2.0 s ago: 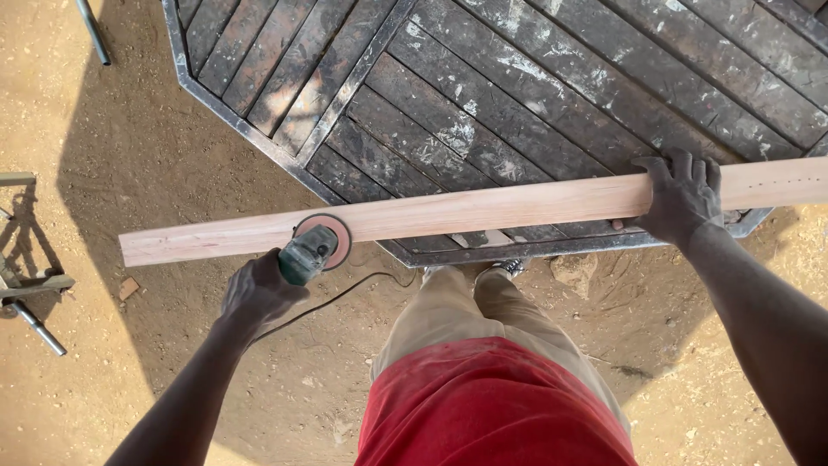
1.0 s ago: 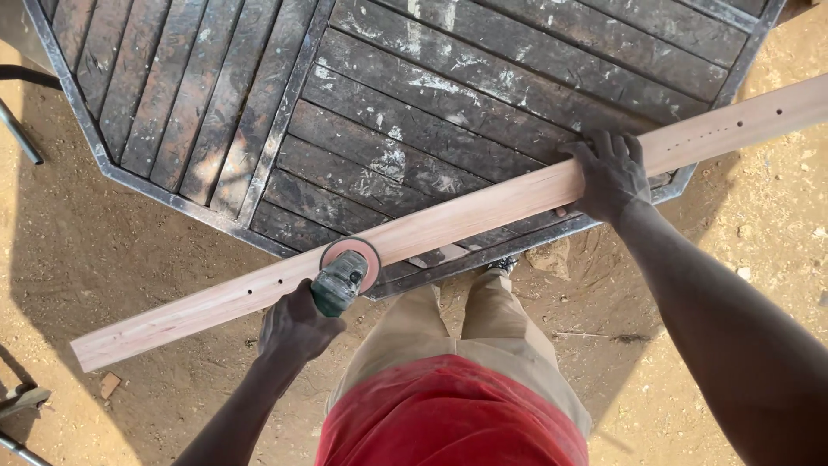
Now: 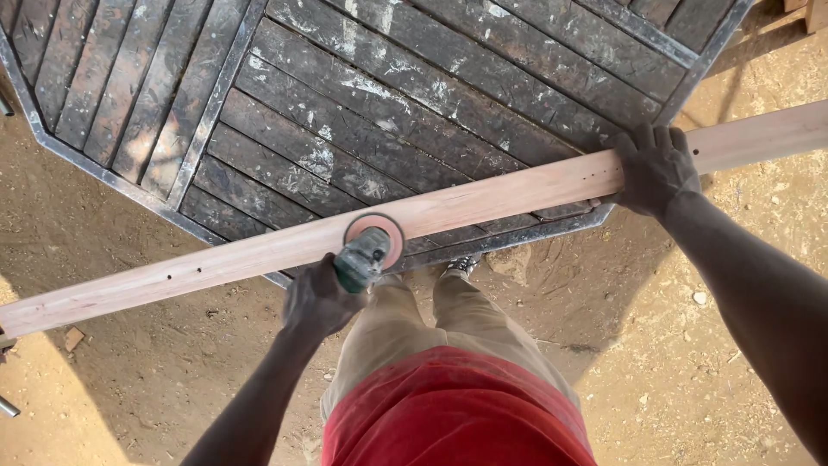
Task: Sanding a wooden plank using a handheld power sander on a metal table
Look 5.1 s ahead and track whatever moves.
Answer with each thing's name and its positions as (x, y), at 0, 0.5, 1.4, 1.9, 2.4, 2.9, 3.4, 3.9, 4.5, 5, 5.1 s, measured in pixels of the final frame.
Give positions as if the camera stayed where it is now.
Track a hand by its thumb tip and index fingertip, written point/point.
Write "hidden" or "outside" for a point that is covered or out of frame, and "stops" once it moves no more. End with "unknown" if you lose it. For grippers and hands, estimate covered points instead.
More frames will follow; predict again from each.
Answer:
long pale wooden plank: (433, 211) (434, 214) (438, 210) (418, 213) (421, 212) (423, 215) (424, 210) (421, 210) (272, 229) (262, 231) (264, 227)
green handheld power sander: (356, 265) (377, 273) (397, 244) (477, 208) (372, 261) (511, 235) (337, 275) (486, 234) (317, 288) (264, 294) (255, 286)
left hand: (362, 294)/(342, 271) (377, 300)/(358, 275) (396, 276)/(381, 259) (463, 250)/(450, 235) (376, 295)/(362, 277) (498, 261)/(479, 239) (347, 312)/(329, 291) (475, 264)/(458, 242) (332, 322)/(309, 302) (275, 326)/(257, 307) (264, 321)/(248, 300)
right hand: (602, 204)/(611, 138) (603, 200)/(607, 137) (593, 206)/(606, 143) (595, 205)/(609, 144) (596, 203)/(607, 141) (596, 209)/(609, 146) (593, 206)/(607, 144) (592, 208)/(614, 151) (442, 233)/(446, 177) (607, 157)/(639, 119) (615, 154)/(663, 114)

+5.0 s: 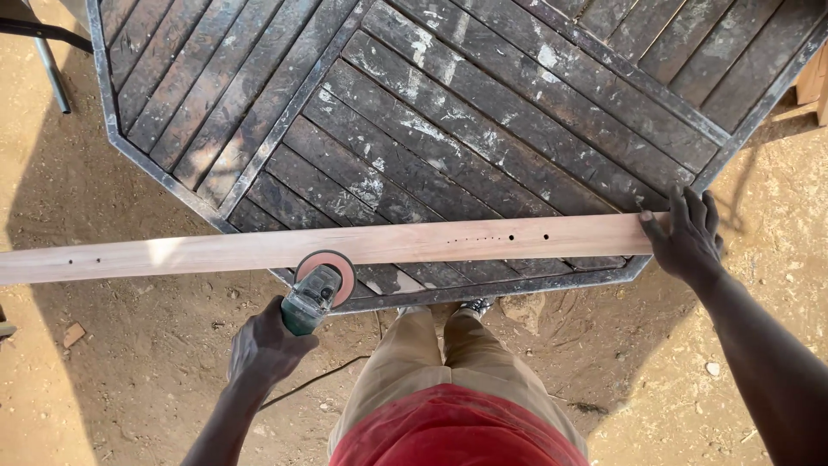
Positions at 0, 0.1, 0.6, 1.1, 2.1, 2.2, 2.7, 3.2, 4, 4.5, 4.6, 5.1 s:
long pale wooden plank: (304, 246) (306, 242) (304, 245) (304, 244) (305, 245) (306, 247) (304, 244) (313, 247) (311, 236) (311, 234) (311, 234) (329, 236)
green handheld power sander: (304, 307) (297, 298) (413, 275) (329, 266) (328, 288) (344, 292) (495, 286) (436, 262) (398, 244) (543, 277) (554, 287) (511, 283)
left hand: (313, 339)/(295, 318) (301, 333)/(287, 311) (408, 302)/(390, 259) (341, 297)/(321, 281) (345, 321)/(329, 297) (358, 325)/(344, 298) (479, 311)/(470, 295) (439, 294)/(424, 277) (402, 279)/(384, 260) (513, 311)/(513, 281) (509, 308)/(515, 296) (414, 190)/(382, 169)
right hand: (646, 214)/(676, 183) (653, 212)/(699, 181) (700, 219)/(697, 207) (689, 212)/(692, 212) (684, 211)/(693, 215) (684, 210)/(694, 215) (682, 212)/(693, 212) (679, 209)/(693, 209) (683, 209)/(710, 211) (514, 269)/(506, 267) (527, 282)/(526, 282) (492, 267)/(488, 277)

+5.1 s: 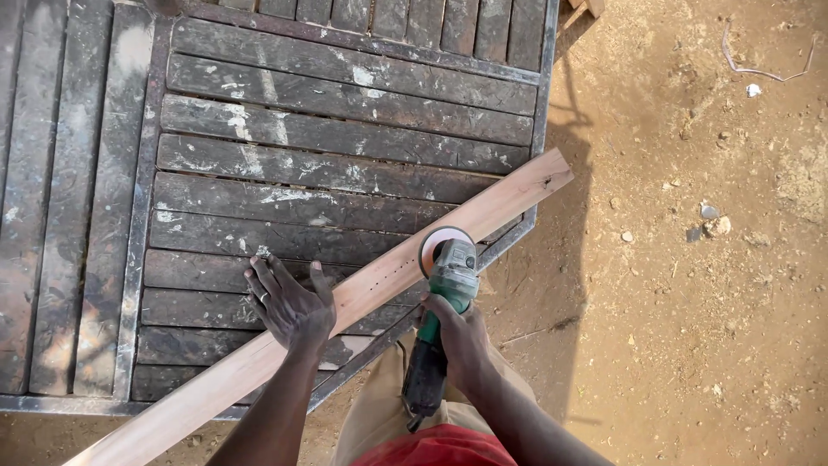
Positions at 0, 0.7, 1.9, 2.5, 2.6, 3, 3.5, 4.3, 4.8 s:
long pale wooden plank: (255, 361) (274, 346) (276, 346) (271, 350) (271, 352) (270, 352) (270, 351) (278, 345) (279, 344)
green handheld power sander: (448, 300) (551, 208) (551, 220) (543, 230) (564, 217) (439, 297) (463, 282) (471, 291) (500, 284)
right hand: (424, 297)/(426, 306) (533, 194)/(532, 205) (531, 211)/(531, 219) (522, 220)/(524, 229) (539, 210)/(539, 219) (418, 290)/(429, 292) (439, 277)/(446, 279) (451, 287)/(458, 295) (479, 273)/(484, 283)

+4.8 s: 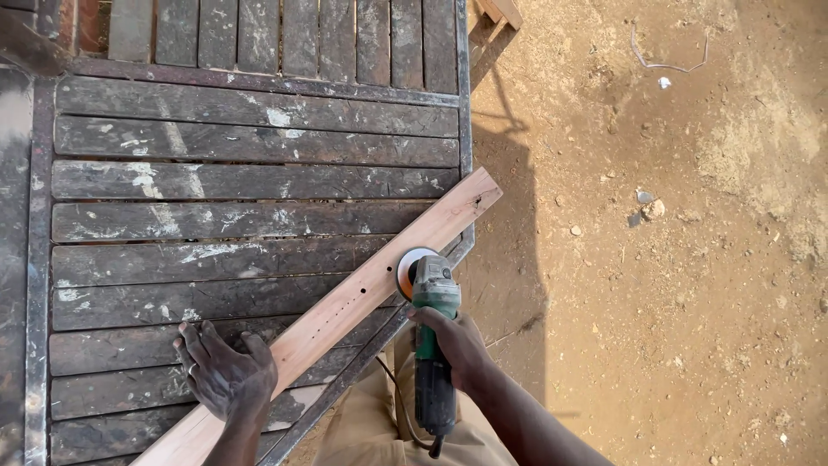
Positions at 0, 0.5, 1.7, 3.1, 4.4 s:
long pale wooden plank: (210, 419) (211, 418) (205, 427) (209, 427) (330, 332)
green handheld power sander: (436, 315) (469, 283) (446, 275) (407, 340) (498, 186)
left hand: (245, 335)/(203, 322) (245, 335)/(204, 324) (244, 335)/(204, 324) (252, 428)/(194, 408) (292, 319)/(276, 307)
right hand: (413, 307)/(421, 315) (450, 271)/(454, 276) (423, 276)/(428, 281) (383, 358)/(389, 354) (468, 194)/(475, 196)

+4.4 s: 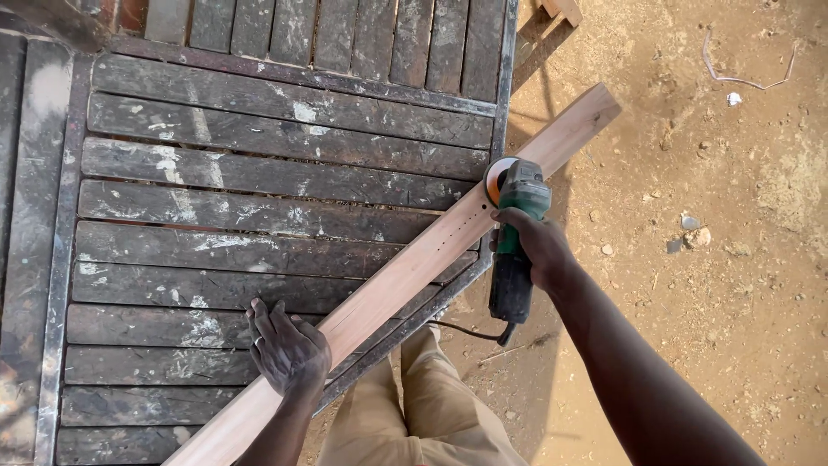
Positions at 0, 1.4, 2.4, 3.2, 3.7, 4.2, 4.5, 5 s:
long pale wooden plank: (329, 339) (339, 330) (314, 353) stops
green handheld power sander: (520, 217) (557, 216) (365, 412) (324, 417) (347, 411) (432, 339) (323, 463) (393, 357)
left hand: (292, 321)/(279, 306) (294, 318)/(279, 306) (253, 453)/(206, 397) (231, 461)/(188, 407) (232, 460)/(189, 408) stops
right hand: (487, 222)/(495, 224) (529, 223)/(528, 223) (342, 432)/(350, 424) (300, 427)/(307, 421) (320, 433)/(331, 423) (401, 347)/(410, 344) outside (365, 374)/(375, 368)

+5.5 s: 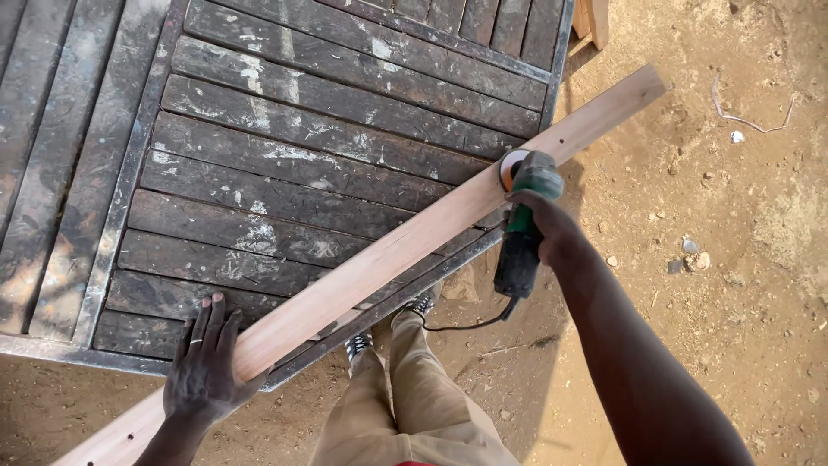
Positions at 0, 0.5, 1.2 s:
long pale wooden plank: (362, 273) (364, 276) (403, 227)
green handheld power sander: (530, 203) (426, 316) (542, 210)
left hand: (264, 376)/(233, 311) (275, 365)/(232, 333) (324, 280)/(290, 259)
right hand: (505, 201)/(510, 205) (416, 332)/(419, 331) (506, 208)/(518, 226)

